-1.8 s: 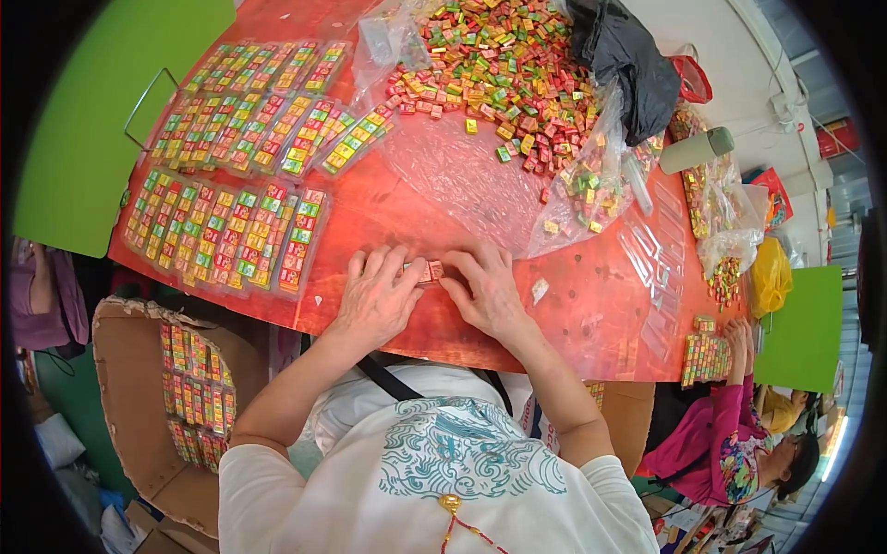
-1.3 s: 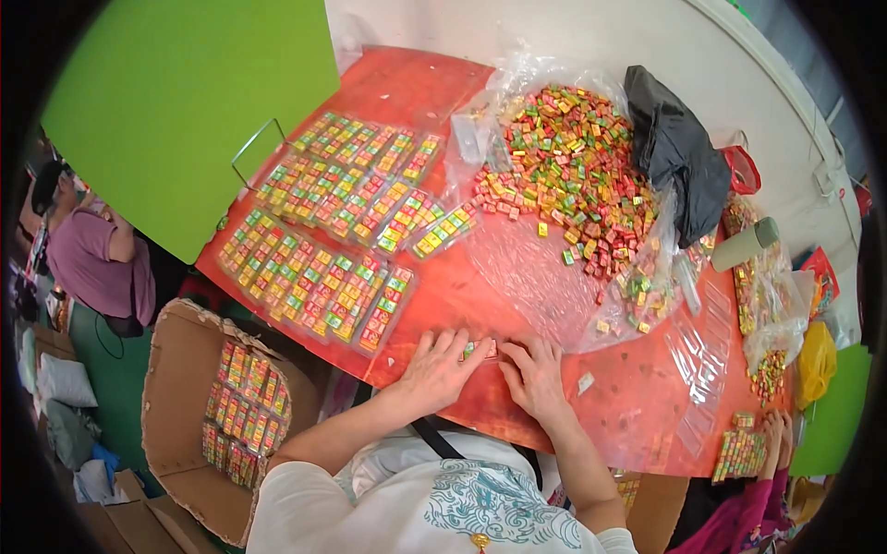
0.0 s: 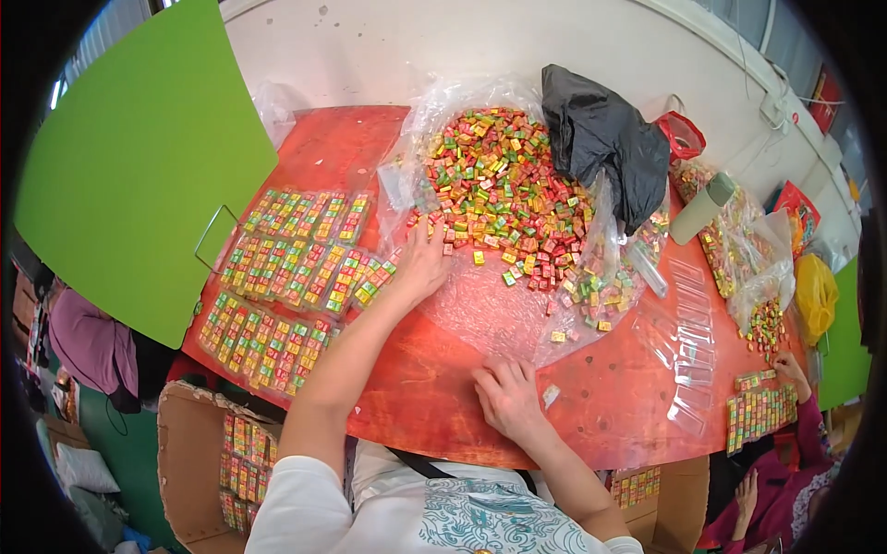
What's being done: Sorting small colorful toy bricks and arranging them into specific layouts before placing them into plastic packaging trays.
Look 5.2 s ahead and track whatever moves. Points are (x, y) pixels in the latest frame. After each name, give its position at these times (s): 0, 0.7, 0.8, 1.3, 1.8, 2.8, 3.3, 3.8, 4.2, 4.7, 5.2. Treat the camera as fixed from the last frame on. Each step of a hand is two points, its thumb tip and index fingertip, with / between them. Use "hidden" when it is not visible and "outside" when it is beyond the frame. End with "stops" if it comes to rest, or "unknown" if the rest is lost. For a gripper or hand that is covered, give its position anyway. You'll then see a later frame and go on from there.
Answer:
clear tray of mixed-color bricks: hidden (421, 299) (421, 299) (421, 299) (421, 299) (421, 299) (421, 299) (418, 304) (399, 289) (379, 276) (372, 289)
clear tray of mostly yellow bricks: (374, 283) (374, 283) (374, 283) (374, 283) (374, 283) (406, 291) (389, 284) (385, 283) (385, 283) hidden hidden
left hand: (449, 260)/(444, 227) (469, 258)/(471, 232) (455, 248)/(459, 224) (411, 247)/(421, 238) (421, 299)/(436, 284) (394, 335)/(387, 326) (371, 316)/(371, 304) (411, 346)/(405, 337) (388, 332)/(385, 319) (368, 329)/(368, 307) (431, 402)/(434, 376)
right hand: (480, 387)/(477, 373) (543, 447)/(544, 432) (542, 446)/(542, 432) (545, 448)/(551, 431) (544, 426)/(551, 405) (443, 263)/(447, 264) (415, 254)/(424, 254) (457, 278)/(460, 275) (440, 257)/(444, 256) (427, 254)/(427, 242) (402, 269)/(413, 252)

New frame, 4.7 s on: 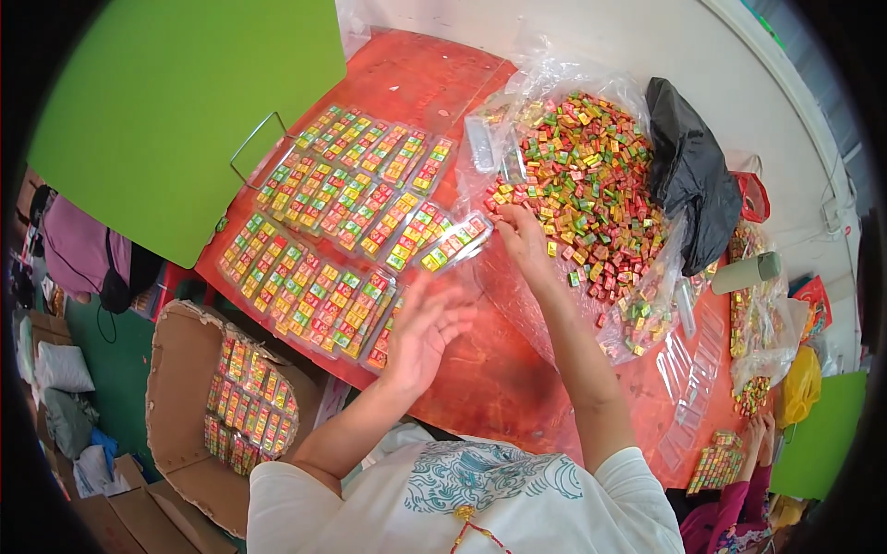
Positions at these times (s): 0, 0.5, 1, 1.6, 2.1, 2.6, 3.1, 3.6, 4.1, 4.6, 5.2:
clear tray of mixed-color bricks: (455, 242) (440, 252) (435, 250) (445, 256) stops
clear plastic tray: hidden hidden hidden hidden hidden hidden hidden hidden hidden (536, 335) (539, 316)
clear plastic tray: hidden hidden hidden hidden hidden hidden (633, 371) (563, 388) (553, 392) (526, 368) (552, 369)
clear plastic tray: hidden hidden hidden (667, 451) (667, 451) (667, 451) (667, 451) (667, 451) (661, 453) (595, 399) hidden
left hand: (436, 302)/(432, 271) (469, 380)/(480, 357) (456, 374)/(466, 355) (450, 372)/(463, 355) (453, 373)/(466, 355) (485, 397)/(501, 379) (503, 403)/(520, 389) (524, 407)/(546, 378) (543, 403)/(569, 371) (516, 377)/(539, 343) (523, 363)/(540, 327)
right hand: (496, 224)/(498, 211) (466, 232)/(478, 214) (438, 205)/(473, 195) (604, 286)/(634, 281) (585, 247)/(611, 244) (648, 342)/(667, 329) (608, 373)/(629, 360) (590, 390)/(609, 370) (657, 422)/(670, 411) (554, 423)/(572, 400) (562, 404)/(581, 381)

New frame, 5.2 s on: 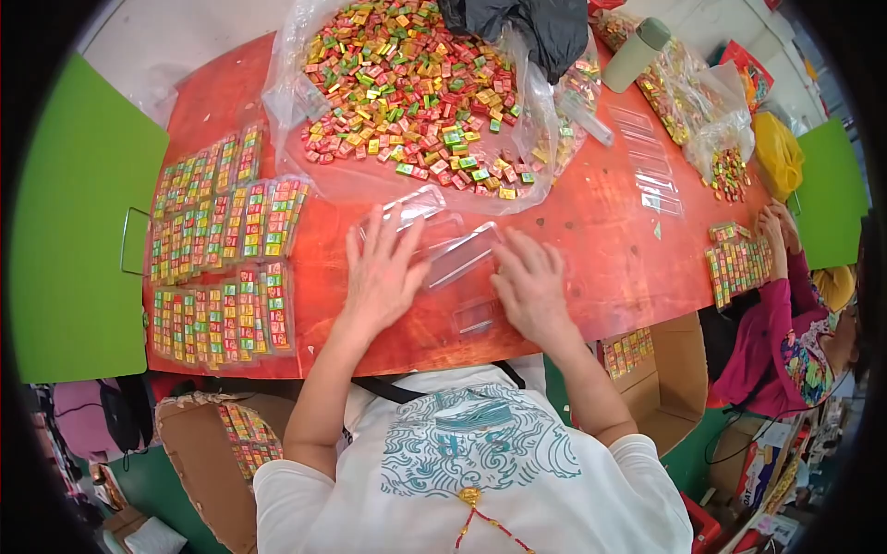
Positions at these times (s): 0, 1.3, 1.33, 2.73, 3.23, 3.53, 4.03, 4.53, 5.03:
clear plastic tray: (459, 255) (409, 276) (410, 275) (424, 279) (409, 340) stops
clear plastic tray: (488, 316) (488, 316) (488, 316) (488, 316) (482, 333) (451, 334) (510, 304) (530, 309) (531, 316)
clear plastic tray: hidden (517, 283) (517, 283) (526, 277) (525, 276) (534, 267) (526, 257) (518, 227) (503, 222)
left hand: (425, 267)/(417, 221) (395, 305)/(373, 266) (398, 301)/(373, 260) (422, 275)/(430, 251) (450, 356)/(457, 338) (422, 357)/(429, 342) (509, 321)/(515, 294) (522, 322)/(524, 284) (485, 299)/(478, 260)
right hand: (492, 285)/(493, 249) (431, 284)/(428, 276) (426, 289)/(423, 280) (553, 278)/(548, 259) (533, 289)/(525, 280) (550, 277)/(543, 267) (551, 261)/(543, 247) (536, 236)/(532, 221) (498, 242)/(486, 219)

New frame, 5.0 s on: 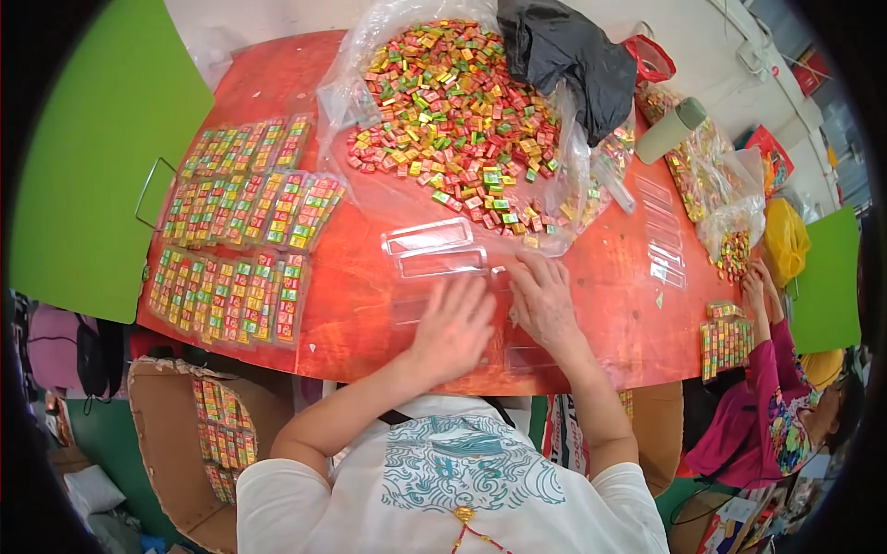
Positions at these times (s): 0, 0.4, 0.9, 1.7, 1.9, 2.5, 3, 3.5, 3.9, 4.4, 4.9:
clear plastic tray: (427, 237) (428, 239) (424, 287) (408, 290) (418, 287) (411, 274) stops
clear plastic tray: (442, 262) (436, 268) (435, 313) stops
clear plastic tray: (524, 267) (514, 243) hidden hidden hidden hidden hidden hidden hidden hidden hidden
left hand: (491, 336)/(492, 298) (456, 294)/(442, 248) (439, 345)/(436, 298) (433, 343)/(435, 297) (434, 344)/(437, 301) (420, 216)/(436, 190) (399, 231)/(405, 202) (400, 222)/(410, 203) (384, 228)/(394, 208) (399, 235)/(389, 218) (420, 246)/(411, 223)
right hand: (515, 285)/(509, 261) (497, 256)/(489, 230) (480, 267)/(471, 246) (449, 290)/(449, 278) (462, 265)/(461, 252) (453, 223)/(441, 201) (449, 234)/(447, 217) (439, 227)/(437, 213) (440, 229)/(437, 213) (431, 240)/(438, 231) (439, 228)/(438, 211)

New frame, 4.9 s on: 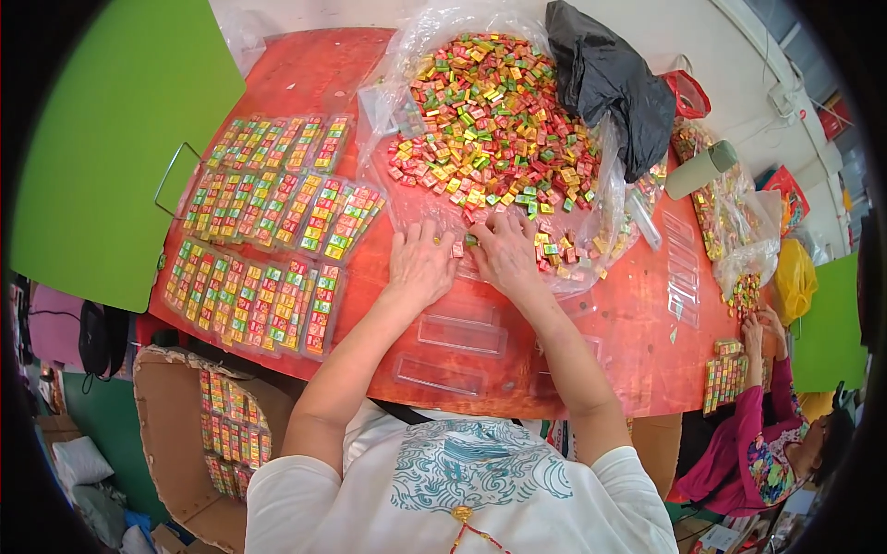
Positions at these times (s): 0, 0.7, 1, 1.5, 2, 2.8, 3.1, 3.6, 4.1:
row of small colorful toy bricks: hidden hidden hidden hidden hidden (477, 244) (454, 246) (455, 248) (459, 294)
left hand: (453, 263)/(446, 239) (460, 260)/(457, 233) (471, 256)/(473, 231) (468, 256)/(466, 231) (474, 252)/(474, 226) (469, 257)/(470, 228) (416, 257)/(422, 215) (435, 257)/(438, 231) (436, 301)/(441, 283)
right hand: (474, 247)/(475, 231) (477, 252)/(473, 238) (487, 229)/(483, 216) (491, 240)/(495, 229) (499, 260)/(507, 245) (488, 252)/(492, 236) (493, 253)/(493, 229) (473, 259)/(474, 237) (480, 301)/(483, 283)

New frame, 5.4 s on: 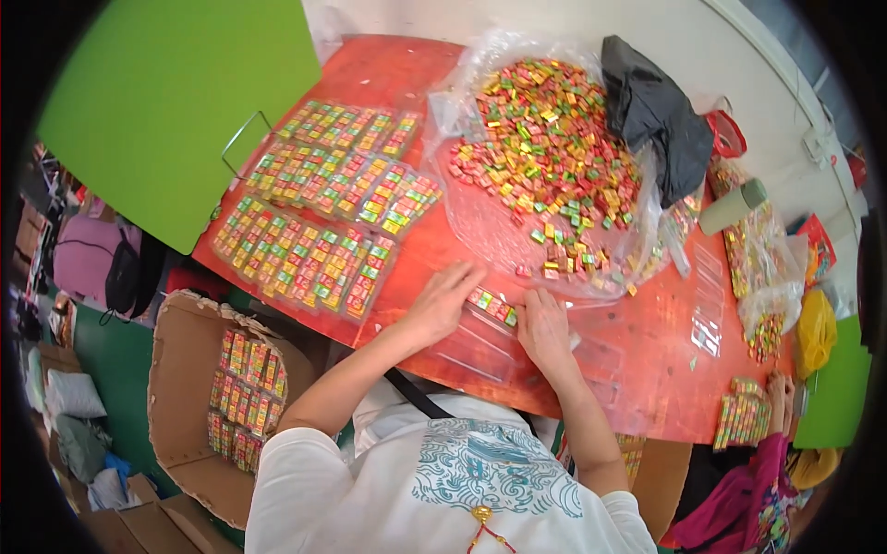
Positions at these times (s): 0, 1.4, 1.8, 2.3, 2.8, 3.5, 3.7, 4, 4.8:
clear plastic tray: (491, 309) (497, 294) (442, 302) (417, 295) (412, 282) (408, 295) stops
row of small colorful toy bricks: (492, 306) (501, 296) (449, 303) (419, 294) (413, 275) (408, 295) stops
left hand: (458, 297)/(481, 265) (474, 300)/(501, 267) (437, 328)/(437, 285) (423, 327)/(418, 294) (416, 313)/(412, 279) (520, 267)/(526, 242) (532, 264)/(533, 238) (528, 243)/(534, 211) (492, 262)/(500, 250)
right hand: (518, 309)/(524, 304) (525, 286)/(523, 289) (525, 293)/(521, 279) (529, 302)/(526, 293) (527, 292)/(524, 281) (566, 261)/(572, 248) (548, 261)/(551, 244) (548, 234)/(552, 211) (531, 302)/(532, 296)

